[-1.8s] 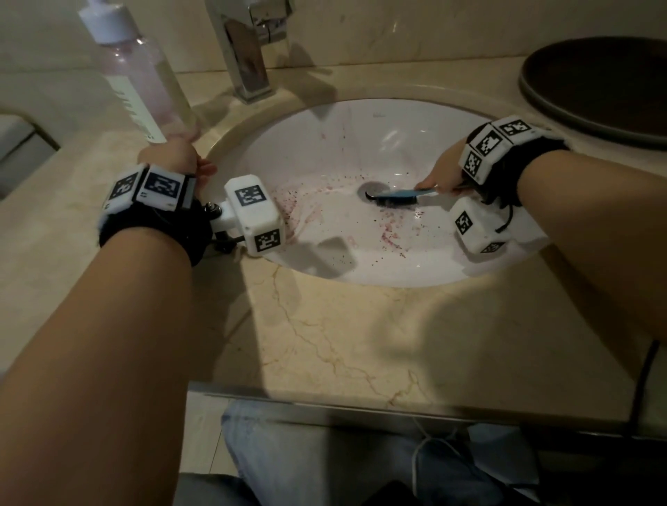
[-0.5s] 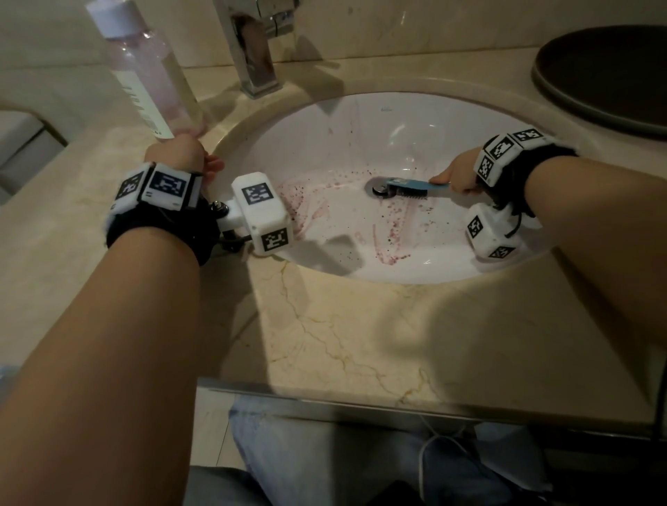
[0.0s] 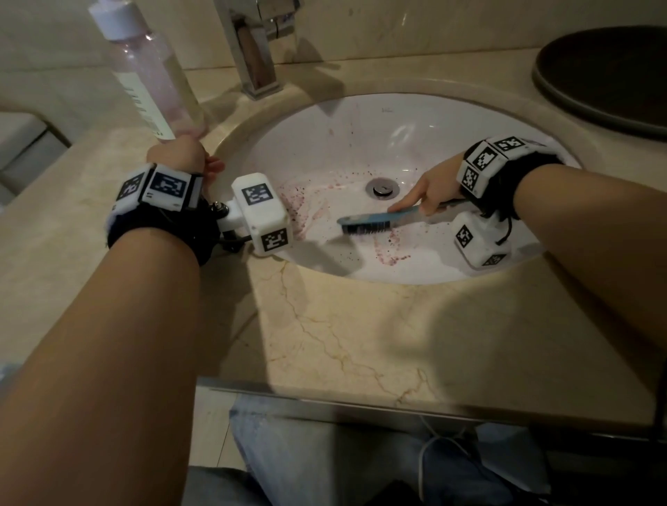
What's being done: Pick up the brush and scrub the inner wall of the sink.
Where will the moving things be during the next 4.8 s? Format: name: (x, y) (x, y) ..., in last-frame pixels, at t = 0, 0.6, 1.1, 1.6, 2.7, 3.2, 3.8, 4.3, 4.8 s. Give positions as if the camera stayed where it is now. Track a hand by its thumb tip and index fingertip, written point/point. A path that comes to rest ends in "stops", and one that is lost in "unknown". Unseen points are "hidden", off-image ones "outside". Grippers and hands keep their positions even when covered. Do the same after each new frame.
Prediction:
blue scrub brush: (394, 216) (403, 218) (365, 227) (361, 239) (351, 240) (355, 249) (358, 219) (379, 246) (405, 237)
right hand: (426, 212)/(389, 216) (438, 210)/(401, 216) (396, 214)/(367, 221) (395, 220)/(362, 228) (384, 228)/(350, 234) (391, 230)/(356, 238) (388, 206)/(357, 217) (410, 219)/(377, 233) (439, 219)/(401, 228)

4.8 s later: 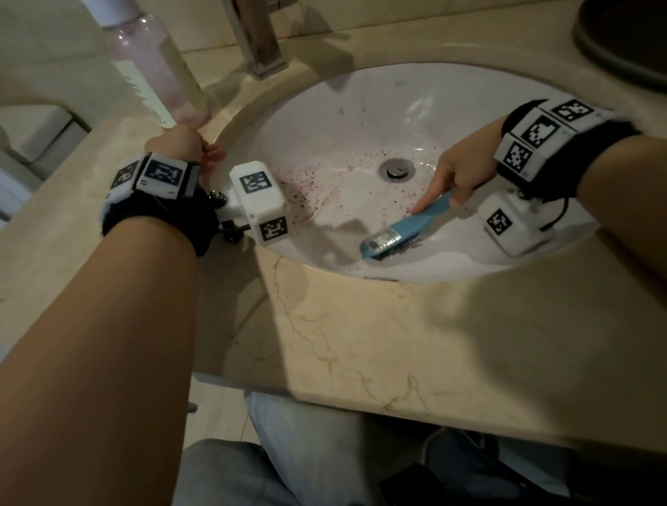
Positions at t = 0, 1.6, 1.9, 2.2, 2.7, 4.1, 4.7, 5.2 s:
blue scrub brush: (415, 223) (435, 201) (441, 172) (423, 193) (442, 216) (381, 209) (375, 230) (412, 190)
left hand: (196, 150)/(202, 144) (193, 138)/(199, 137) (193, 144)/(209, 139) (195, 140)/(208, 140) (197, 132)/(203, 143) (194, 143)/(195, 143) stops
right hand: (453, 204)/(411, 214) (473, 172)/(434, 185) (478, 151)/(445, 157) (460, 165)/(424, 179) (472, 180)/(437, 202) (412, 192)/(377, 203) (410, 202)/(371, 216) (447, 162)/(410, 182)

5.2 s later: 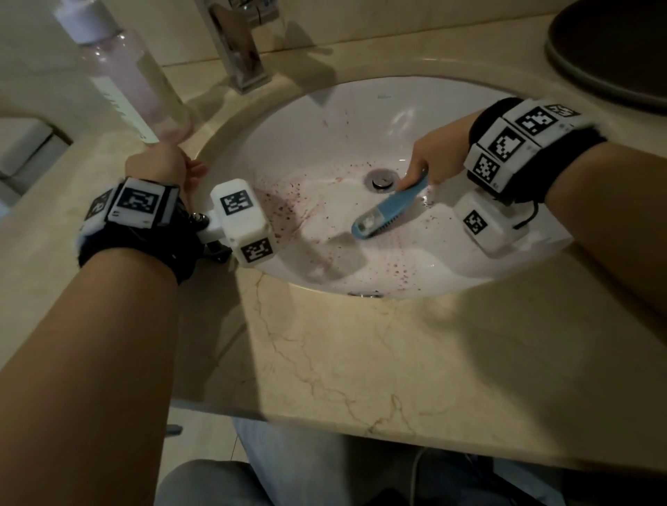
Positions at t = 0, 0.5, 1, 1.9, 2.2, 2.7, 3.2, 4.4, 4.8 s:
blue scrub brush: (398, 202) (415, 192) (428, 177) (357, 73) (361, 78) (393, 75) (424, 135) (420, 170) (419, 173)
left hand: (181, 160)/(193, 162) (175, 147)/(183, 153) (176, 161)/(183, 162) (387, 108)/(383, 127) (361, 101)/(376, 118) (363, 109)/(379, 123) (401, 126)/(381, 149) (398, 166)/(387, 175) unknown
right hand: (431, 175)/(396, 194) (451, 167)/(418, 180) (454, 157)/(437, 162) (359, 99)/(337, 88) (459, 66)/(449, 71) (559, 60)/(547, 66) (499, 102)/(488, 111) stops

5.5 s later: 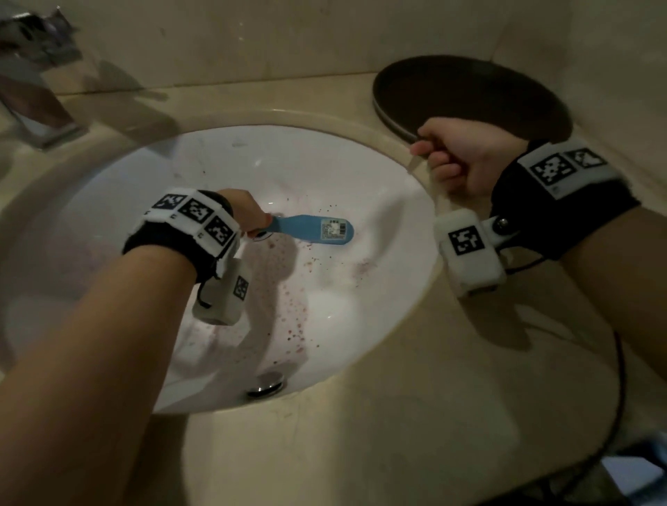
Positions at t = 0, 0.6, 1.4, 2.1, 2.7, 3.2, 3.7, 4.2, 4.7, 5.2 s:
blue scrub brush: (292, 226) (288, 215) (323, 237) (320, 235) (325, 234) (329, 260) (316, 258) (301, 254) (305, 246) (283, 254)
left hand: (266, 219)/(251, 231) (263, 207)/(248, 235) (292, 236)/(292, 246) (291, 226)/(298, 236) (300, 226)/(302, 241) (302, 255)/(295, 265) (291, 250)/(289, 260) (275, 243)/(266, 251) (281, 239)/(270, 253) (251, 248)/(242, 260)
right hand: (416, 131)/(419, 148) (408, 142)/(408, 164) (410, 144)/(409, 164) (413, 146)/(408, 165) stops

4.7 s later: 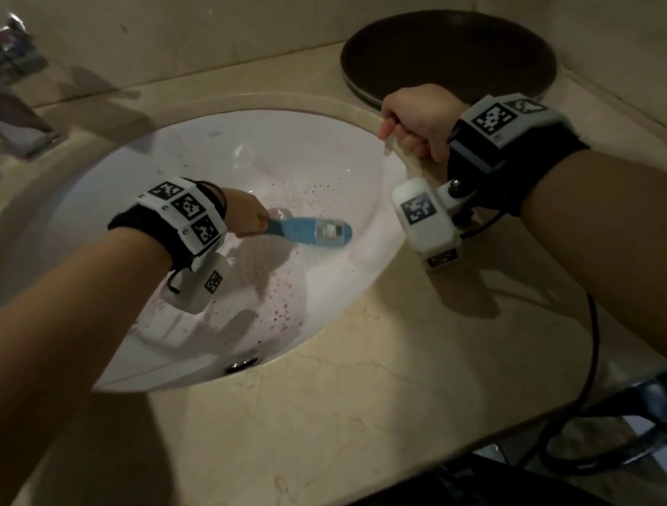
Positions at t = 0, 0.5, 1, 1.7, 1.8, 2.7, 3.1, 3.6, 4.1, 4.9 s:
blue scrub brush: (289, 228) (268, 239) (253, 260) (285, 228) (287, 251) (307, 235) (282, 190) (304, 165) (275, 129) (188, 181)
left hand: (264, 224)/(253, 239) (238, 236)/(227, 247) (225, 252)/(218, 263) (260, 225)/(253, 231) (267, 237)/(261, 245) (289, 224)/(289, 234) (251, 201)/(243, 210) (271, 158)/(273, 160) (240, 127)/(244, 128) (169, 188)/(154, 197)

